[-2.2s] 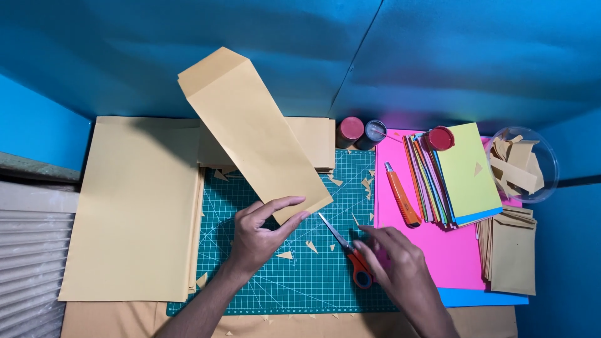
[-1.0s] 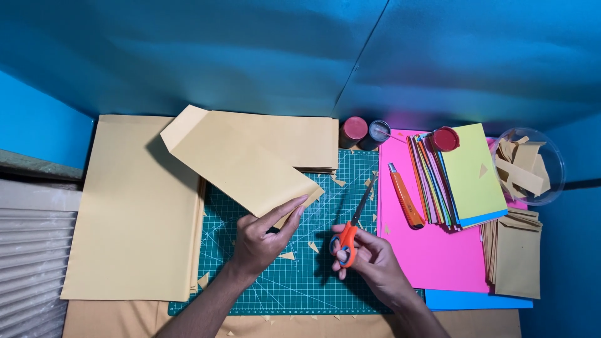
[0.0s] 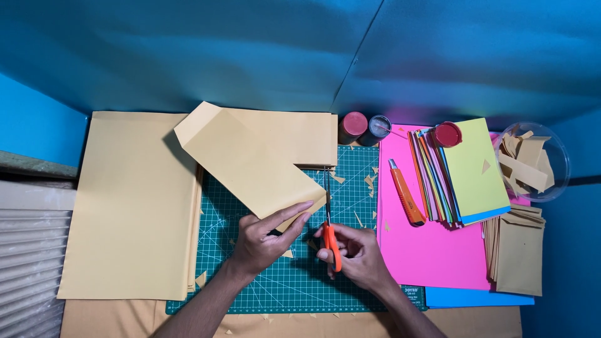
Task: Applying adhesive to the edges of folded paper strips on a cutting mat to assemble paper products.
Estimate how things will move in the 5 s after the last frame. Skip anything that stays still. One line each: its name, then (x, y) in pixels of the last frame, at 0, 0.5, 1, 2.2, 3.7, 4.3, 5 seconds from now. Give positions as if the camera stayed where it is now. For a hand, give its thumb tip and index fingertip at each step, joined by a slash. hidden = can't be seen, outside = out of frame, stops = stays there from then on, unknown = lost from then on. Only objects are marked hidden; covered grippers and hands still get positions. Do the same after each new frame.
tan paper envelope: (249, 164) (250, 164) (251, 164) (256, 165) (272, 176) stops
orange-handled scissors: (329, 223) (330, 225) (331, 225) (347, 229) (314, 268) (316, 269) (331, 271)
left hand: (306, 219)/(307, 203) (307, 219)/(307, 202) (307, 221)/(309, 203) (308, 236)/(308, 207) (303, 276)/(314, 218) (304, 278)/(316, 220) (301, 284)/(315, 219)
right hand: (317, 254)/(314, 237) (318, 256)/(317, 240) (319, 256)/(317, 238) (340, 258)/(333, 245) (333, 305)/(312, 281) (334, 306)/(311, 282) (348, 306)/(327, 279)

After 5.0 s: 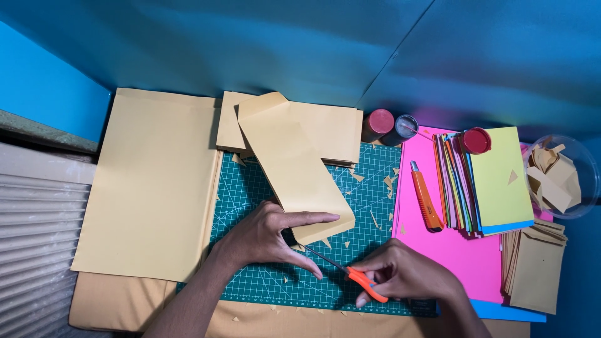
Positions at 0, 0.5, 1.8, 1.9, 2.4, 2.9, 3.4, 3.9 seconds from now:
tan paper envelope: (293, 169) (293, 164) (339, 198) (340, 202) (340, 201) (341, 194) (341, 194) (345, 187)
orange-handled scissors: (345, 269) (398, 224) (414, 263) stops
left hand: (315, 280)/(335, 216) (319, 240)/(337, 215) (316, 212)/(313, 181) (318, 213)/(313, 183) (312, 201)/(311, 191) (314, 206)/(311, 195) (317, 209)/(313, 197) (313, 205)/(311, 191)
right hand: (359, 306)/(339, 277) (404, 252)/(406, 226) (360, 200)/(361, 181) (364, 196)/(362, 182) (362, 195)/(365, 176) (356, 197)/(362, 179) (356, 197)/(361, 180) (362, 195)/(366, 182)

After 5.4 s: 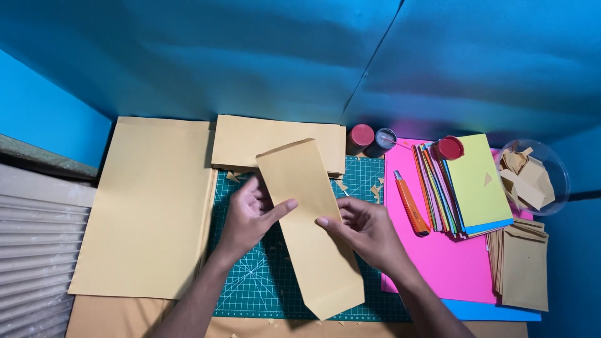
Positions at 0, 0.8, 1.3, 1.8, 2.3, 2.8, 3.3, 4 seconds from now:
tan paper envelope: (311, 228) (311, 252) (308, 264) (307, 265) (310, 271) (309, 276) (309, 279) (313, 272)
left hand: (295, 205)/(282, 178) (298, 208)/(299, 209) (296, 196)/(295, 195) (298, 205)/(297, 196) (299, 211)/(298, 203) (305, 218)/(307, 214) (310, 223)/(311, 218) (302, 215)/(301, 215)
right hand: (320, 221)/(318, 207) (339, 202)/(334, 196) (331, 208)/(325, 202) (330, 210)/(326, 201) (336, 207)/(331, 203) (325, 218)/(320, 215) (318, 224)/(315, 219) (331, 212)/(328, 209)

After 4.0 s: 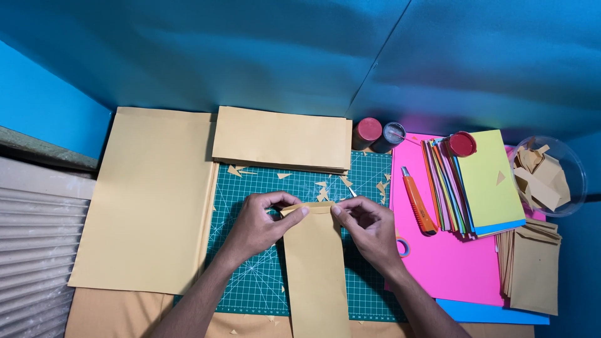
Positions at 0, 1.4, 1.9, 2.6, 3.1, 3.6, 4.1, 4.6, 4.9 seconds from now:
left hand: (305, 212)/(304, 212) (301, 211)/(301, 207) (299, 207)/(298, 200) (292, 206)/(295, 201) (312, 215)/(312, 212) (311, 213)/(309, 215) (312, 216)/(311, 215) stops
right hand: (335, 209)/(331, 206) (341, 206)/(336, 204) (344, 204)/(340, 204) (347, 202)/(342, 200) (328, 214)/(322, 209) (328, 221)/(326, 202) (328, 221)/(326, 210) (333, 215)/(326, 214) (332, 219)/(327, 215)

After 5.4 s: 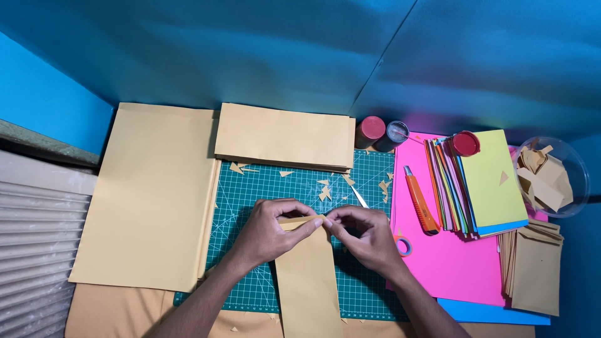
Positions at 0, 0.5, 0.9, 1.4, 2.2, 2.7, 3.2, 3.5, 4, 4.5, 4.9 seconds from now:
tan paper envelope: (307, 278) (325, 265) (311, 277) (324, 267) (290, 261) (272, 267) (271, 267) (271, 267) (269, 268) (262, 269) (262, 270)
orange utility knife: (422, 201) (422, 201) (422, 201) (422, 201) (421, 199) (373, 192) (360, 195) (364, 191) (378, 191) (377, 195) (356, 209)
left hand: (318, 222)/(319, 218) (294, 202)/(297, 198) (317, 220)/(317, 212) (296, 203)/(299, 200) (292, 202)/(284, 170) (312, 232)/(315, 201) (310, 233)/(315, 201) (310, 233)/(314, 203) (309, 233)/(314, 202) (305, 236)/(312, 202) (299, 219)/(308, 203)
right hand: (325, 224)/(320, 221) (353, 202)/(346, 212) (329, 215)/(325, 227) (352, 199)/(345, 211) (418, 208)/(429, 189) (380, 195)/(361, 176) (364, 205)/(349, 193) (374, 208)/(358, 187) (385, 199)/(377, 206) (384, 200)/(361, 204) (362, 221)/(343, 216)

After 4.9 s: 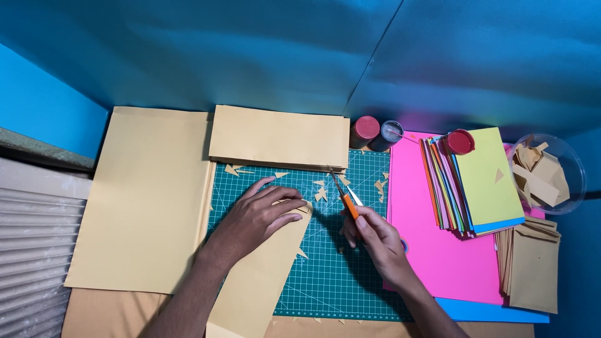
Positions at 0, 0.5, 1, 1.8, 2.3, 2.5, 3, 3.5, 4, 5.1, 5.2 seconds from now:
orange utility knife: (352, 208) (358, 229) (348, 241) (348, 235) (349, 229) (351, 227) (350, 222) (347, 220) (343, 218) (336, 213) (334, 212)
left hand: (296, 220)/(305, 203) (286, 212)/(305, 201) (279, 220)/(300, 209) (282, 233)/(305, 218) (282, 234)/(305, 221) (283, 235)/(304, 221) (282, 235)/(303, 220) (281, 236)/(302, 221) (283, 236)/(302, 223) (280, 229)/(298, 219) (279, 229)/(299, 219)
right hand: (359, 220)/(340, 215) (363, 243)/(361, 220) (351, 253)/(350, 231) (355, 246)/(340, 224) (358, 240)/(343, 216) (360, 239)/(345, 215) (359, 233)/(343, 211) (356, 232)/(341, 210) (352, 228)/(336, 208) (349, 224)/(329, 202) (347, 223)/(328, 202)

